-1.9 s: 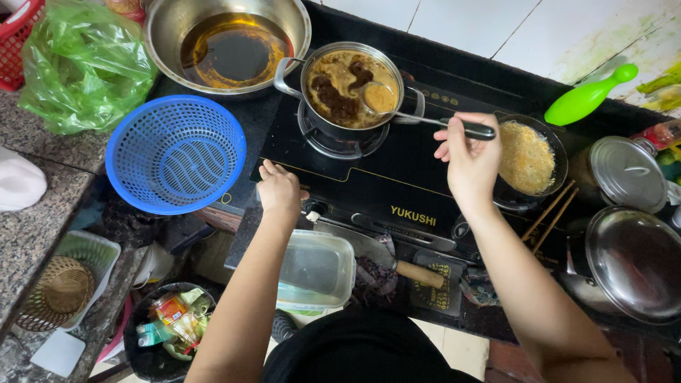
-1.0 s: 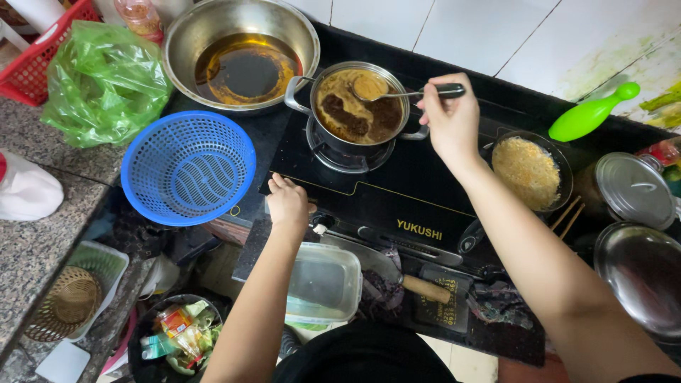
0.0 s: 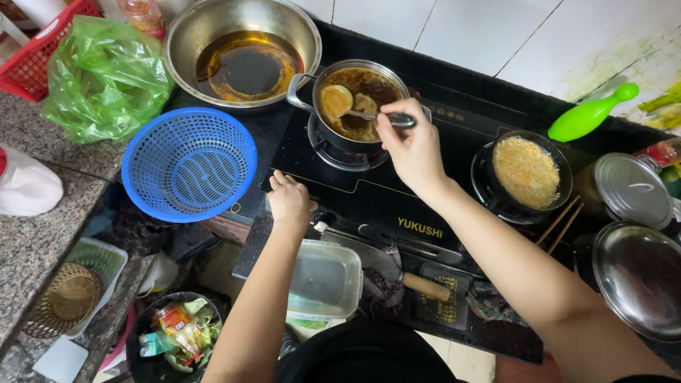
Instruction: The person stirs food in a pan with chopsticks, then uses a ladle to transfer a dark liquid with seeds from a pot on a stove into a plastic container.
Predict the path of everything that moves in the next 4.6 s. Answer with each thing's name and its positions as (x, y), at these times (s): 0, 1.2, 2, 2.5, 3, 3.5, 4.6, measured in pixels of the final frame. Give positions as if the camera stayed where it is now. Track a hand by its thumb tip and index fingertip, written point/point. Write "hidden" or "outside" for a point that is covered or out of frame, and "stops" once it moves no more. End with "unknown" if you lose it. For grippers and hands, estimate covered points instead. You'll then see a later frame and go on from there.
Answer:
metal ladle with black handle: (364, 115) (428, 129) (298, 181) (116, 376) outside (98, 382) (401, 148)
left hand: (314, 207)/(285, 175) (317, 208)/(291, 182) (223, 310)/(190, 302) outside outside outside (321, 237)/(305, 239)
right hand: (379, 120)/(383, 113) (461, 129)/(466, 123) (346, 181)/(347, 170) (148, 356)/(142, 349) outside (139, 382)/(130, 382) (410, 180)/(416, 173)

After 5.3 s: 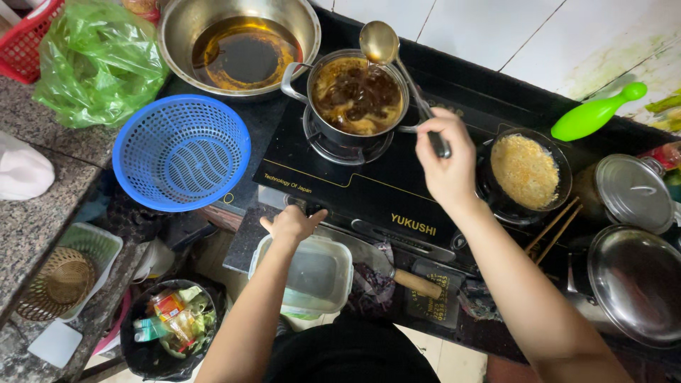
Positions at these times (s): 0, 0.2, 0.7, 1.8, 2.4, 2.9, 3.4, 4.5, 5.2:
metal ladle with black handle: (410, 85) (404, 103) (405, 116) (389, 107) (385, 100) (372, 111) (381, 116) (391, 98) (394, 113)
left hand: (325, 213)/(301, 223) (323, 216)/(304, 224) (312, 220)/(302, 213) (23, 30)/outside unknown
right hand: (420, 134)/(425, 128) (409, 145)/(414, 138) (424, 142)/(429, 137) (387, 159)/(386, 154) (375, 139)/(372, 124) (362, 139)/(361, 127) (380, 123)/(384, 111) (404, 135)/(396, 115) (411, 92)/(403, 99)

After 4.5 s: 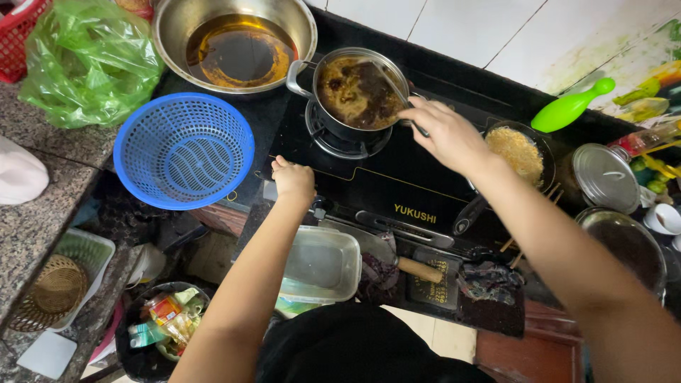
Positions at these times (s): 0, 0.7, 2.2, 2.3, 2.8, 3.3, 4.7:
metal ladle with black handle: (399, 98) (403, 113) (404, 98) (404, 94) (395, 95) (357, 119) (357, 119)
left hand: (312, 194)/(299, 174) (312, 195)/(300, 177) (310, 194)/(298, 175) (311, 193)/(298, 175) (313, 194)/(298, 172) (317, 189)/(299, 173) (339, 329)/(325, 310)
right hand: (413, 132)/(405, 113) (420, 92)/(410, 98) (429, 130)/(428, 115) (426, 132)/(428, 114) (413, 156)/(409, 138) (388, 184)/(393, 153) (468, 264)/(464, 256)

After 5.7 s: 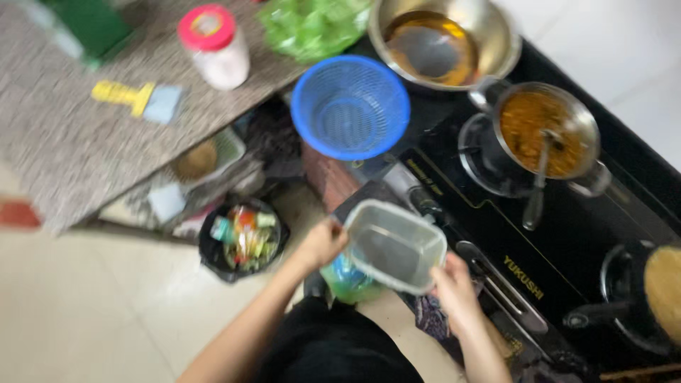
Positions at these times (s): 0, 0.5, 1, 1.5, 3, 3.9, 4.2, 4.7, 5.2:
metal ladle with black handle: (542, 176) (542, 176) hidden hidden (541, 166) (494, 134) (338, 125) (153, 114) (149, 109)
clear plastic container: (394, 246) (252, 206) (120, 161) (162, 115) (167, 119) stops
left hand: (346, 232)/(340, 229) (201, 239)/(205, 244) (80, 191)/(82, 199) (129, 152)/(136, 155) (380, 190)/(381, 182) (364, 191)/(362, 185) (281, 183)/(264, 179) (123, 208)/(108, 207) (100, 135)/(74, 122)
right hand: (433, 270)/(437, 255) (335, 199)/(327, 188) (239, 181)/(237, 174) (278, 176)/(279, 164) (528, 218)/(552, 201) (492, 199)/(503, 181) (363, 183)/(361, 160) (156, 134)/(157, 130) (152, 151)/(160, 114)

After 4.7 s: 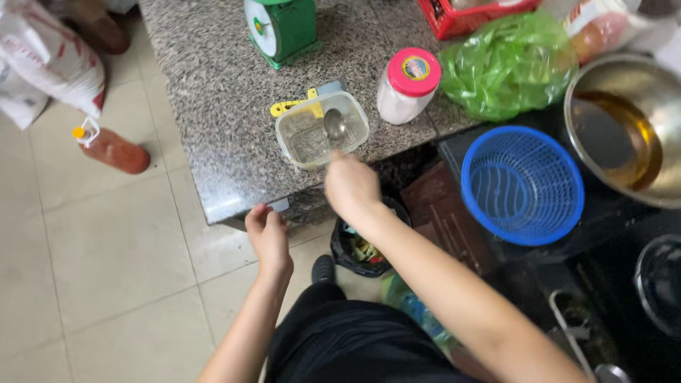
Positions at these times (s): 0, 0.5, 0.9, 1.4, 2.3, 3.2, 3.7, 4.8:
left hand: (276, 215)/(263, 207) (313, 173)/(301, 158) (595, 268)/(588, 267) (678, 231)/(667, 230) (676, 229)/(671, 230) outside/(675, 245) (633, 359)/(650, 342) outside
right hand: (339, 170)/(338, 164) (332, 187)/(350, 154) (663, 354)/(669, 346) outside outside outside outside outside

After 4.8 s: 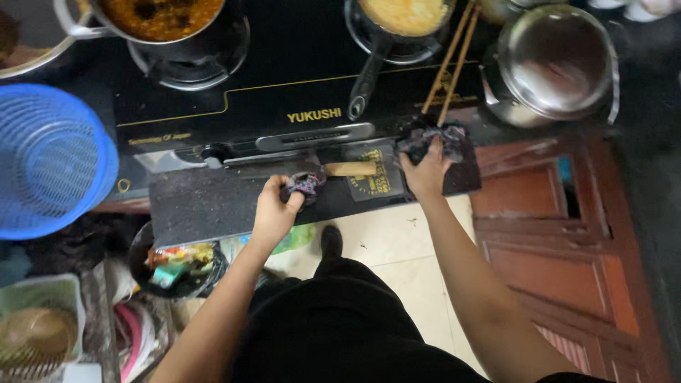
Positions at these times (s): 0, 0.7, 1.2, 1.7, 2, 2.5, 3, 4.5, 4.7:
two-handled steel pot: (160, 13) (160, 13) (160, 13) (160, 13) (160, 13) (160, 13) outside outside outside
purple patterned cloth: (303, 187) (276, 191) (230, 200) (245, 206) (226, 219) (56, 58) (94, 39) outside outside
gray pot holder with yellow print: (375, 176) (366, 170) (394, 171) (328, 189) (303, 143) outside outside outside outside
left hand: (298, 194)/(291, 184) (236, 187)/(246, 179) (197, 194)/(204, 193) (247, 240)/(244, 223) (215, 239)/(205, 214) (22, 32)/(36, 33) outside/(72, 12) outside outside
right hand: (403, 155)/(439, 134) (360, 181)/(375, 168) (396, 173)/(405, 171) (320, 178)/(311, 179) (290, 124)/(283, 123) outside outside outside outside

